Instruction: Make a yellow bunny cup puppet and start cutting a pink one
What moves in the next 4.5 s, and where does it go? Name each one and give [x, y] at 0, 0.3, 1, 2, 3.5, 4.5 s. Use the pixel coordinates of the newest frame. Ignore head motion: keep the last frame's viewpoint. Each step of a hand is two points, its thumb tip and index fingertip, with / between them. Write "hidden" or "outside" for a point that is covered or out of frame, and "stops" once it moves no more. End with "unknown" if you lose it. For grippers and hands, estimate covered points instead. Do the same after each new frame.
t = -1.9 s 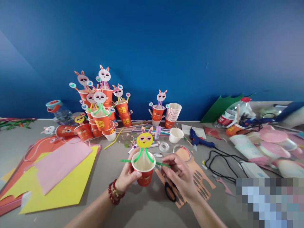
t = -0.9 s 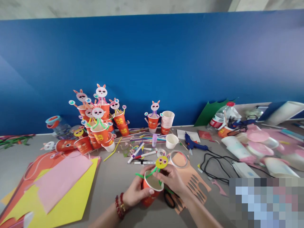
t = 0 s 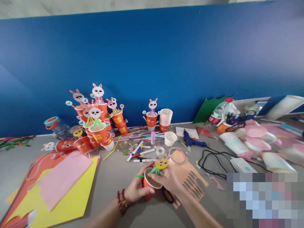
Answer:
orange paper cup puppet with yellow bunny head and green arms: [152, 182] [152, 182] [152, 182] [147, 177] [138, 174] [140, 174]
blue hot glue gun: [191, 141] [191, 141] [191, 141] [191, 141] [191, 141] [196, 130]
left hand: [153, 193]/[154, 163] [152, 192]/[153, 162] [154, 194]/[151, 158] [143, 185]/[145, 160] [133, 171]/[137, 156] [133, 172]/[139, 155]
right hand: [149, 173]/[149, 170] [149, 173]/[148, 173] [147, 173]/[148, 170] [161, 168]/[156, 165] [160, 178]/[156, 168] [197, 133]/[193, 131]

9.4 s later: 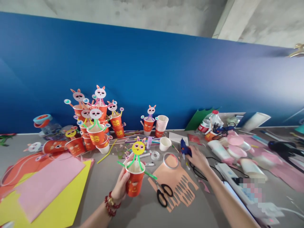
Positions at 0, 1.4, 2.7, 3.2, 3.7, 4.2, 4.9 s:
orange paper cup puppet with yellow bunny head and green arms: [135, 175] [138, 180] [143, 180] [143, 178] [139, 183] stops
right hand: [190, 154]/[189, 149] [149, 179]/[147, 176] [153, 179]/[151, 178] [153, 179]/[151, 177] [150, 183]/[148, 182] stops

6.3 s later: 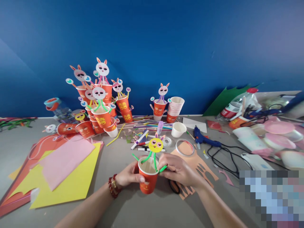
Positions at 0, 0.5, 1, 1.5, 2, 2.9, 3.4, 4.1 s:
orange paper cup puppet with yellow bunny head and green arms: [148, 172] [148, 172] [149, 172] [149, 173] [150, 169] [149, 161] [150, 159] [150, 156]
left hand: [144, 181]/[153, 162] [145, 181]/[152, 162] [145, 181]/[153, 163] [144, 182]/[153, 163] [143, 165]/[146, 152] [149, 175]/[155, 168] [149, 173]/[155, 167] [146, 168]/[154, 163]
right hand: [161, 174]/[159, 172] [161, 173]/[160, 171] [161, 174]/[160, 172] [161, 178]/[162, 177] [161, 173]/[162, 172] [157, 167]/[160, 170] [157, 165]/[160, 170] [158, 164]/[154, 163]

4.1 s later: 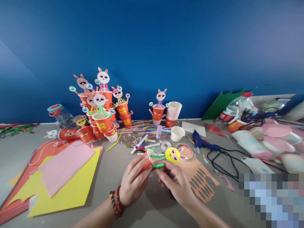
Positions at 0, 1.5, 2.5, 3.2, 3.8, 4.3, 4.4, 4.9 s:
orange paper cup puppet with yellow bunny head and green arms: [149, 160] [149, 164] [146, 168] [145, 168] [146, 168] [145, 168] [145, 168] [145, 170]
left hand: [145, 173]/[153, 167] [149, 171]/[143, 155] [145, 176]/[145, 157] [147, 177]/[145, 156] [147, 178]/[146, 157] [152, 181]/[147, 156] [152, 179]/[147, 156] [154, 184]/[146, 158]
right hand: [156, 168]/[153, 168] [155, 207]/[147, 166] [155, 180]/[148, 169] [155, 178]/[154, 176] [155, 179]/[153, 176] [155, 177]/[152, 177] [155, 177]/[153, 178] [154, 185]/[152, 180]

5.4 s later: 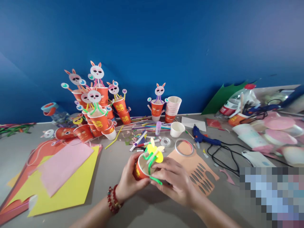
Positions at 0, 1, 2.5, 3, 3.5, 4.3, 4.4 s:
orange paper cup puppet with yellow bunny head and green arms: [144, 167] [144, 170] [143, 167] [146, 175] [147, 184] stops
blue hot glue gun: [201, 137] [201, 137] [198, 136] [202, 134] [195, 138] [169, 155] [169, 154]
left hand: [152, 179]/[144, 155] [149, 189]/[144, 157] [147, 182]/[141, 156] [150, 191]/[142, 162] [148, 196]/[146, 169] [155, 199]/[150, 167] [155, 199]/[150, 167]
right hand: [154, 180]/[152, 178] [153, 198]/[153, 180] [205, 141]/[199, 132] [206, 136]/[202, 132] unknown

